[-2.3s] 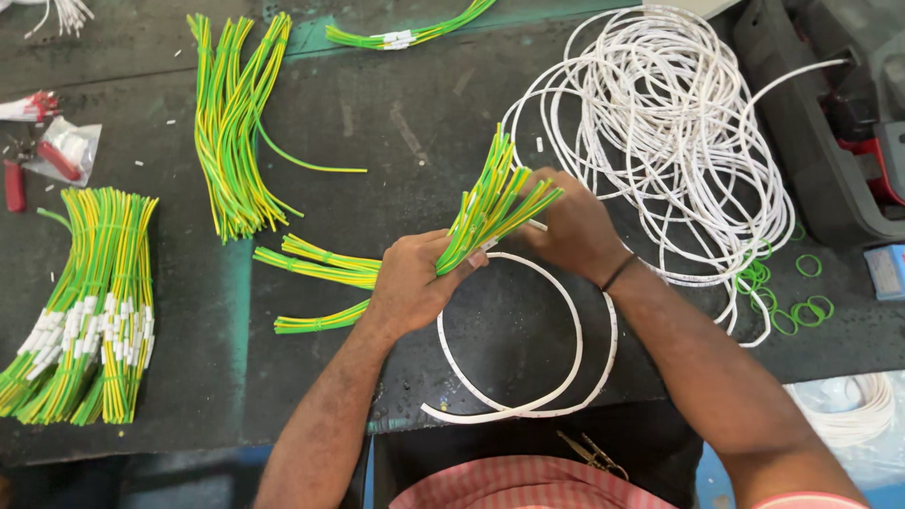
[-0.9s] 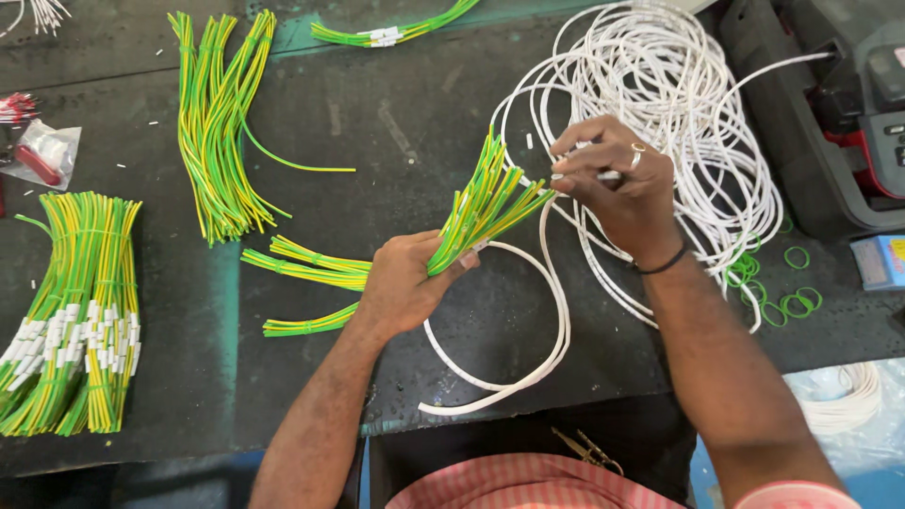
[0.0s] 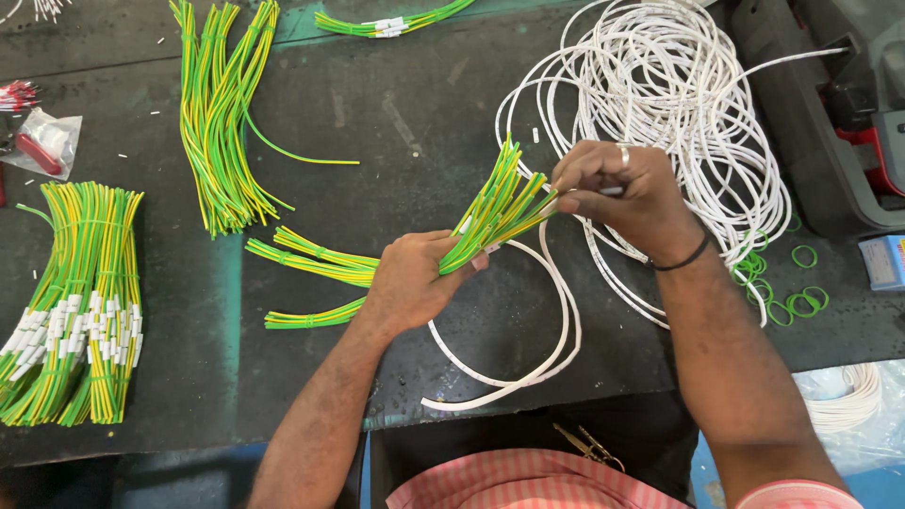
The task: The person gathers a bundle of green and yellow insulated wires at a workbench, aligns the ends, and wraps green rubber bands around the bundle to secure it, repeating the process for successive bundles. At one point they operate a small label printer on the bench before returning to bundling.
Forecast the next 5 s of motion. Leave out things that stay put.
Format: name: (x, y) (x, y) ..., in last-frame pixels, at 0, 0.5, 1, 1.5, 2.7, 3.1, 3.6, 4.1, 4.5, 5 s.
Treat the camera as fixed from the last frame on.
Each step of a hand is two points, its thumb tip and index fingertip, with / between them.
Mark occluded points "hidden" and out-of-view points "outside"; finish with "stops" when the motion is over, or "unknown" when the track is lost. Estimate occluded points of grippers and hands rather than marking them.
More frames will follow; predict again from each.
right hand: (563, 207)/(564, 192) (601, 161)/(586, 149) (576, 182)/(582, 167) (567, 184)/(560, 174) (555, 185)/(558, 171) (566, 176)/(560, 167) (567, 181)/(580, 167) (581, 192)/(575, 181) (551, 218)/(539, 212) (551, 218)/(532, 190)

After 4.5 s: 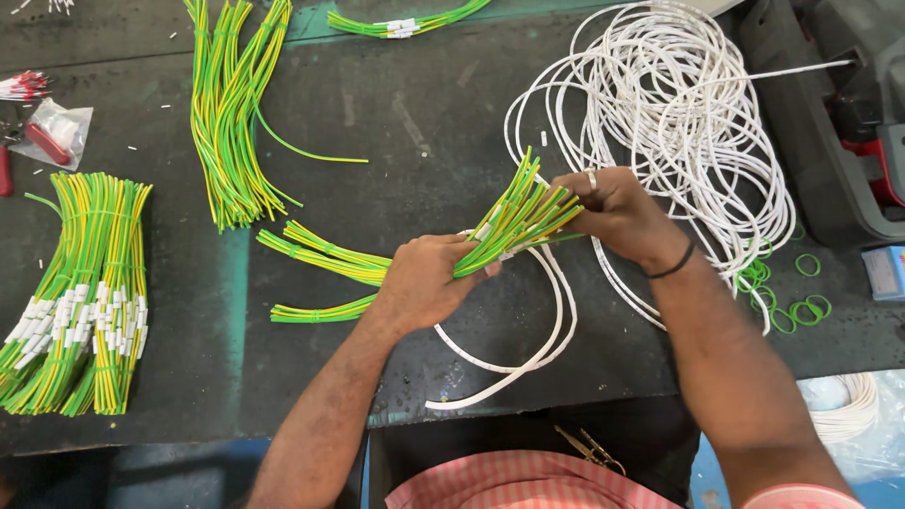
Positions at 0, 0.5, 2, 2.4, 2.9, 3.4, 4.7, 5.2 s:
green and yellow wire bundle: (470, 257) (465, 257) (468, 258) (465, 258) (454, 249) (452, 250) (462, 259) (464, 260)
left hand: (487, 275)/(494, 261) (489, 271)/(488, 253) (485, 276)/(492, 263) (486, 273)/(490, 263) (482, 258)/(480, 243) (481, 258)/(480, 242) (482, 273)/(486, 264) (486, 275)/(487, 265)
right hand: (558, 222)/(546, 216) (557, 222)/(540, 193) (580, 210)/(576, 184) (619, 173)/(605, 148) (593, 171)/(579, 166) (520, 224)/(511, 185) (573, 183)/(573, 169) (575, 183)/(570, 169)

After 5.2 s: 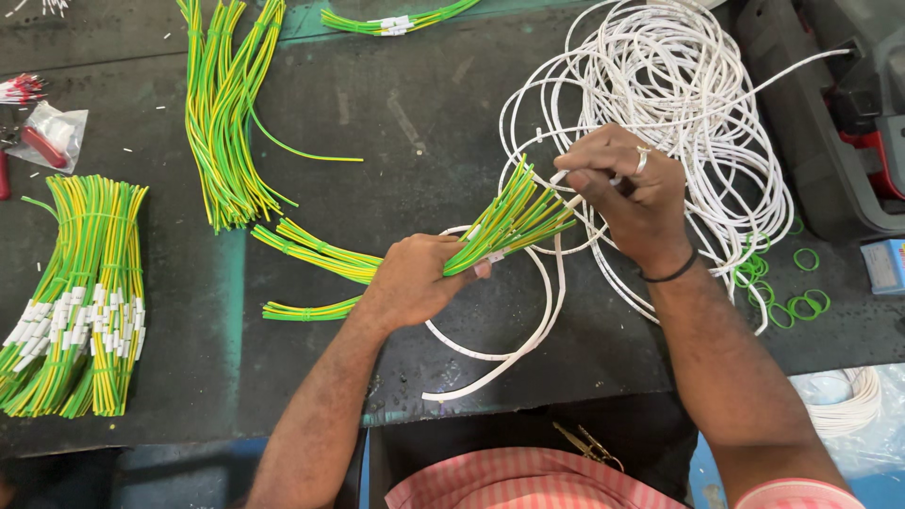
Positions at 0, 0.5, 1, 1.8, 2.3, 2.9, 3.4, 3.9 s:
green and yellow wire bundle: (458, 257) (462, 260) (458, 262) (442, 243) (458, 245) (459, 244) (469, 245) (473, 246)
length of white marker sleeve tubing: (546, 317) (545, 317) (545, 319) (546, 314) (545, 316) (544, 315) (542, 315) (535, 335)
left hand: (481, 272)/(482, 262) (482, 278)/(484, 265) (482, 280)/(483, 278) (476, 250)/(484, 246) (488, 255)/(492, 232) (487, 254)/(492, 228) (480, 265)/(498, 251) (475, 264)/(489, 225)
right hand: (568, 178)/(562, 164) (554, 207)/(556, 189) (532, 228)/(535, 209) (585, 179)/(557, 185) (504, 215)/(499, 217) (511, 209)/(505, 210) (505, 187)/(508, 173) (474, 282)/(481, 255)

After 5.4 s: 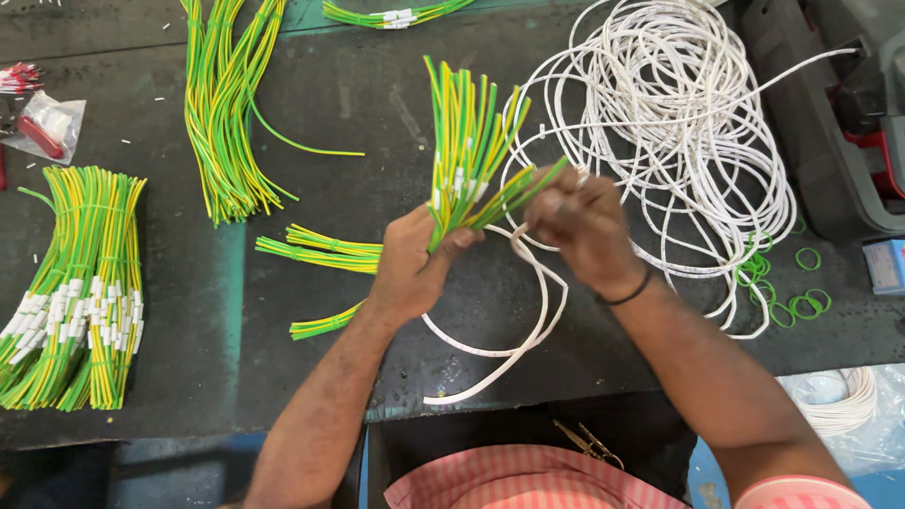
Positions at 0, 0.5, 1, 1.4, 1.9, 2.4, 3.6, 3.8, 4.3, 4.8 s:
length of white marker sleeve tubing: (542, 320) (542, 316) (539, 315) (539, 310) (536, 314) (534, 314) (535, 311) (535, 311) (534, 311) (526, 306)
left hand: (470, 231)/(478, 212) (465, 230)/(464, 203) (473, 238)/(473, 209) (475, 240)/(475, 208) (476, 240)/(476, 208) (475, 238)/(475, 211) (483, 242)/(485, 215) (485, 244)/(488, 214) (482, 241)/(487, 215) (476, 237)/(479, 212)
right hand: (539, 204)/(518, 200) (569, 183)/(564, 167) (575, 173)/(585, 159) (583, 178)/(587, 162) (554, 214)/(538, 198) (524, 208)/(523, 214) (562, 197)/(562, 183) (539, 224)/(543, 208) (532, 228)/(524, 207) (577, 171)/(561, 151)

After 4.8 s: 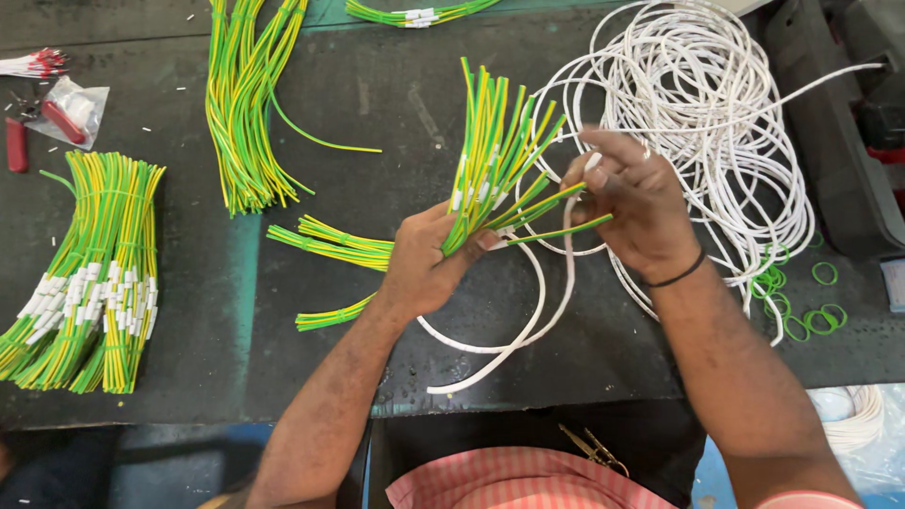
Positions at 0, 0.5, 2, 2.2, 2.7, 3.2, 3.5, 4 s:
length of white marker sleeve tubing: (539, 308) (526, 302) (515, 292) stops
right hand: (596, 176)/(580, 156) (594, 184)/(606, 174) (603, 172)/(608, 169) (607, 179)/(616, 171) (591, 186)/(602, 151) (590, 192)/(569, 173) (559, 199)/(540, 186) (580, 160)/(558, 168)

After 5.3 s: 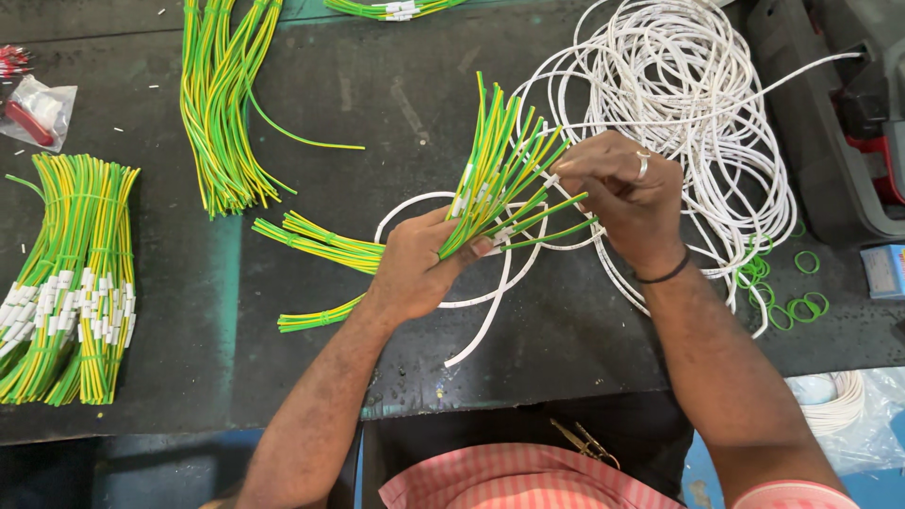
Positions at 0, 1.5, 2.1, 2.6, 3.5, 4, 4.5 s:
green and yellow wire bundle: (455, 238) (450, 234) (454, 235) (451, 236) (467, 232) (482, 220) (488, 212)
length of white marker sleeve tubing: (502, 286) (502, 286) (502, 285) (504, 288) (501, 280) (517, 272) (514, 271)
left hand: (488, 246)/(492, 222) (480, 237)/(484, 215) (485, 240)/(487, 217) (479, 240)/(482, 215) (492, 246)/(497, 217) (507, 240)/(502, 211) (509, 238)/(503, 216)
right hand: (571, 178)/(567, 169) (570, 179)/(563, 163) (563, 190)/(555, 175) (558, 202)/(553, 196) (559, 205)/(566, 194) (578, 195)/(585, 196) (585, 200)/(569, 212)

